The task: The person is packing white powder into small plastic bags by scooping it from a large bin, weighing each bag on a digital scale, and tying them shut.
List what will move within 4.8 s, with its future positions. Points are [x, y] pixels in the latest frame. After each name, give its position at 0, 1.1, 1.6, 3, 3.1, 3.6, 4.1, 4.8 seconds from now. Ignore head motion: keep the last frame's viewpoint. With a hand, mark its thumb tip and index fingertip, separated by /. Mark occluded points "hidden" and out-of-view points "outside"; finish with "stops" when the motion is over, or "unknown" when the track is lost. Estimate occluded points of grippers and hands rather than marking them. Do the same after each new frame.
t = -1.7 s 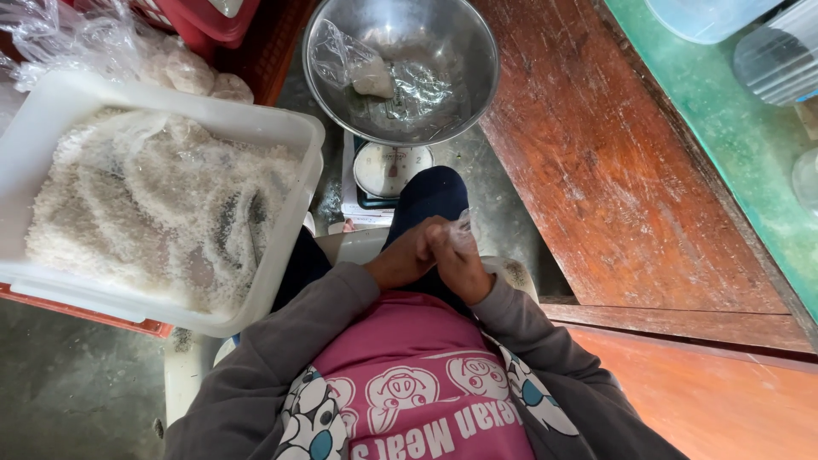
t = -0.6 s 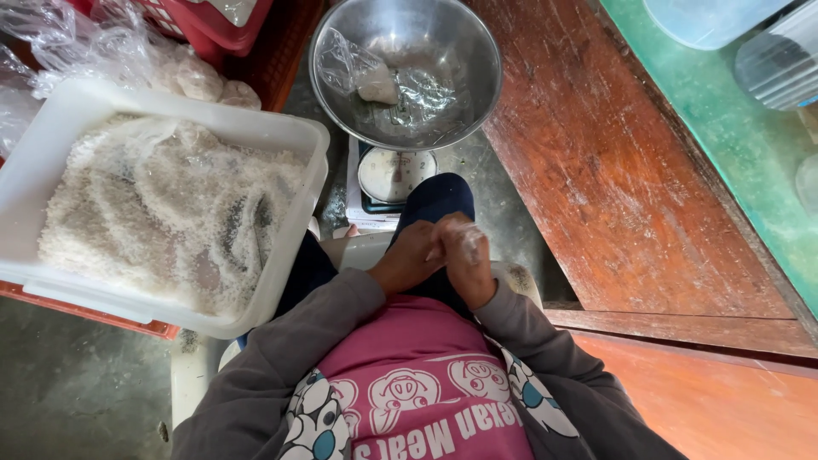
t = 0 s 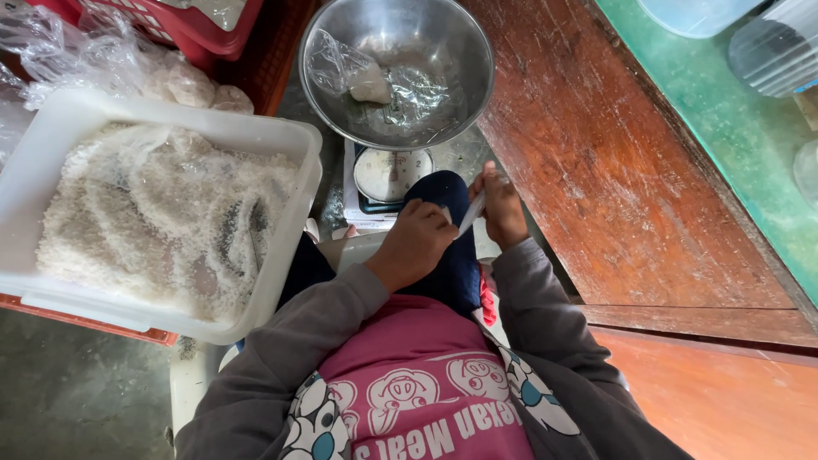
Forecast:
small plastic bag of white powder: [456, 227] [459, 251] [448, 257] [439, 247] [442, 247] [429, 271] [433, 266] [440, 267]
left hand: [456, 238]/[453, 236] [461, 272]/[463, 275] [454, 271]/[457, 271] [425, 241]/[424, 243] [429, 244]/[426, 245] [437, 248]/[441, 242] stops
right hand: [494, 160]/[477, 187] [421, 222]/[423, 225] [416, 217]/[415, 207] [404, 277]/[394, 277] [408, 280]/[394, 278] [425, 262]/[419, 238] [428, 248]/[449, 254] [433, 255]/[437, 237]

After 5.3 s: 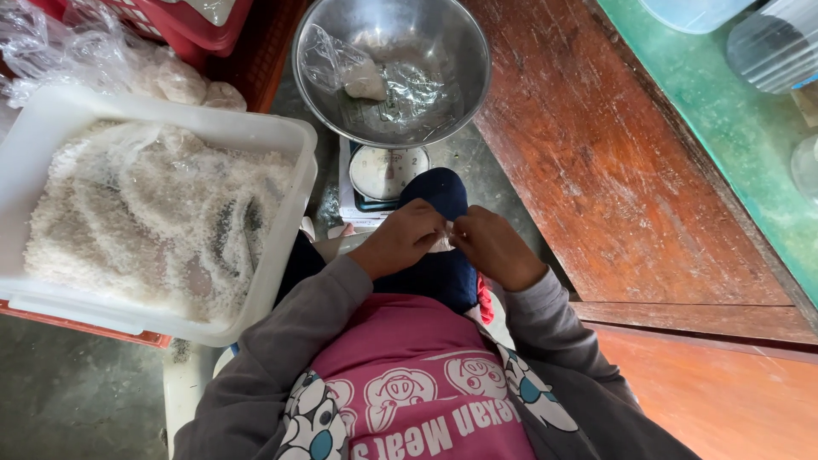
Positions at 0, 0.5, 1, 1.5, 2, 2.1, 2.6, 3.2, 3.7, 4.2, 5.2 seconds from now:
small plastic bag of white powder: [442, 243] [445, 259] [446, 254] [431, 256] [443, 253] [447, 254] [447, 255] [441, 253] stops
left hand: [443, 236]/[445, 234] [442, 245]/[443, 239] [444, 239]/[443, 228] [435, 240]/[434, 232] [443, 243]/[443, 236] [443, 243]/[443, 239] [449, 248]/[449, 232] [435, 235]/[439, 226] [430, 234]/[433, 228] [428, 233]/[430, 229] [423, 239]/[429, 234]
right hand: [451, 242]/[456, 237] [448, 239]/[452, 241] [447, 220]/[450, 239] [435, 240]/[422, 226] [448, 230]/[455, 240] [449, 230]/[454, 240] [451, 237]/[444, 232] [438, 237]/[435, 231] [427, 239]/[436, 233] [432, 232]/[437, 234] [430, 238]/[428, 234]

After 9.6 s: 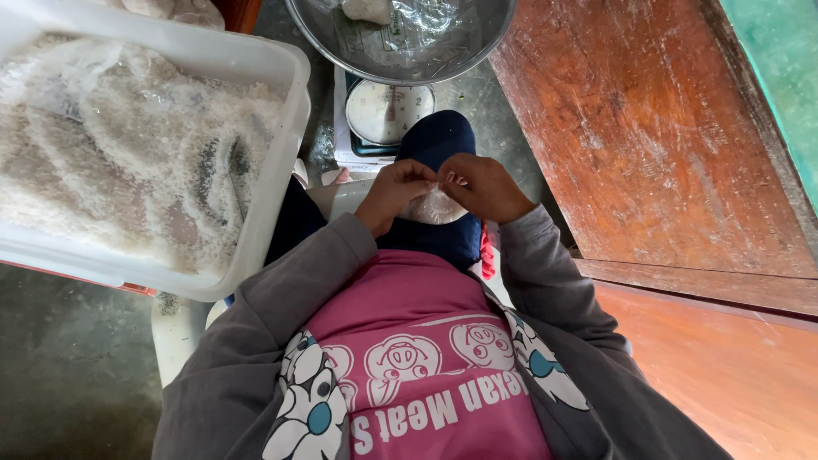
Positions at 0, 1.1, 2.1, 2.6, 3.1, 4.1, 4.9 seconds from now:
small plastic bag of white powder: [435, 206] [443, 206] [440, 203] [439, 202] [448, 202] [453, 203] [415, 215]
left hand: [435, 186]/[436, 176] [440, 198]/[441, 188] [437, 192]/[440, 179] [436, 183]/[436, 180] [448, 198]/[445, 187] [455, 200]/[449, 200] [423, 183]/[427, 185]
right hand: [441, 183]/[439, 178] [445, 182]/[442, 176] [442, 173]/[445, 176] [446, 173]/[451, 179] [481, 140]/[477, 150] [444, 158]/[438, 164] [422, 212]/[413, 201]

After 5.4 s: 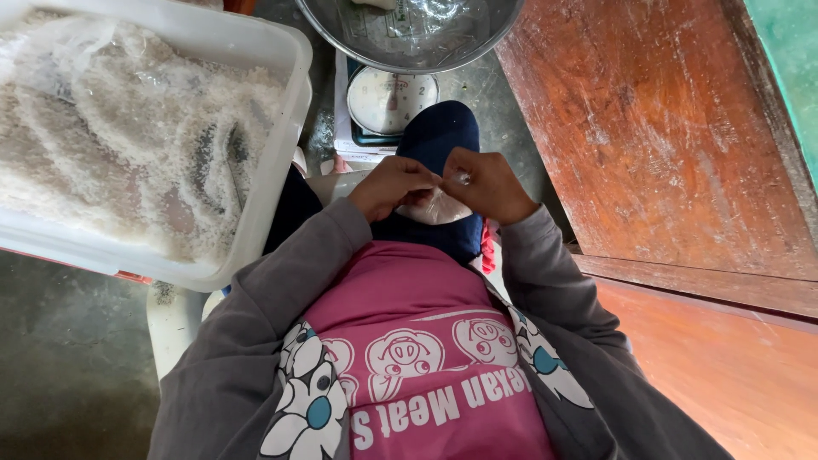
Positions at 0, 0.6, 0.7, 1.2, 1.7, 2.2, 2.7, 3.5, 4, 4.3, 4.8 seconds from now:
right hand: [440, 184]/[443, 175] [459, 159]/[449, 158] [467, 173]/[441, 164] [458, 180]/[445, 177] [445, 184]/[439, 179] [441, 187]/[439, 179] [444, 165]/[447, 171] [444, 161]/[447, 169] [441, 178]/[440, 168] [443, 180]/[441, 165] [441, 173]/[447, 157]

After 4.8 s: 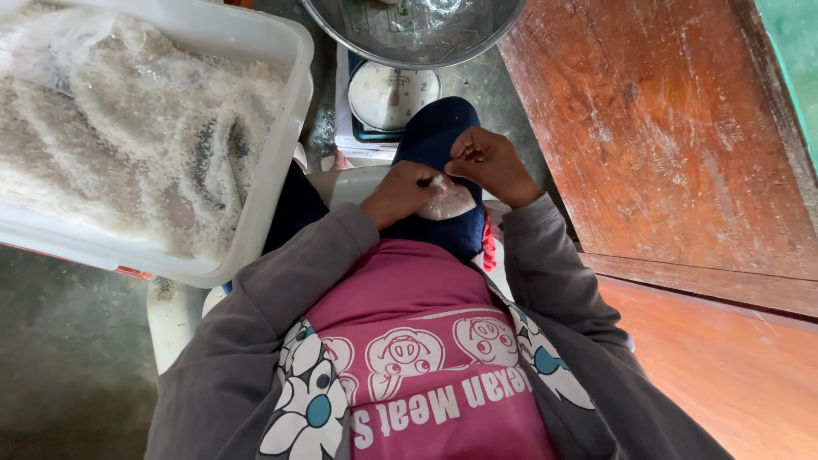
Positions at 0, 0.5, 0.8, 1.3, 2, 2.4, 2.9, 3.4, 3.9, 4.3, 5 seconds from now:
small plastic bag of white powder: [446, 199] [445, 200] [443, 200] [446, 200] [419, 92] outside outside outside outside outside hidden
small plastic bag of white powder: outside outside outside outside outside outside outside outside outside outside [468, 93]
left hand: [445, 189]/[445, 178] [444, 183]/[444, 180] [440, 188]/[442, 183] [446, 194]/[444, 183] [417, 70]/[410, 83] outside outside outside outside outside outside
right hand: [442, 170]/[448, 154] [447, 166]/[448, 158] [445, 169]/[441, 160] [444, 172]/[444, 159] [484, 121]/[482, 127] [464, 139]/[463, 148] [450, 142]/[452, 151] [448, 145]/[448, 153] [444, 152]/[445, 158] [440, 154]/[441, 159] [474, 127]/[512, 89]

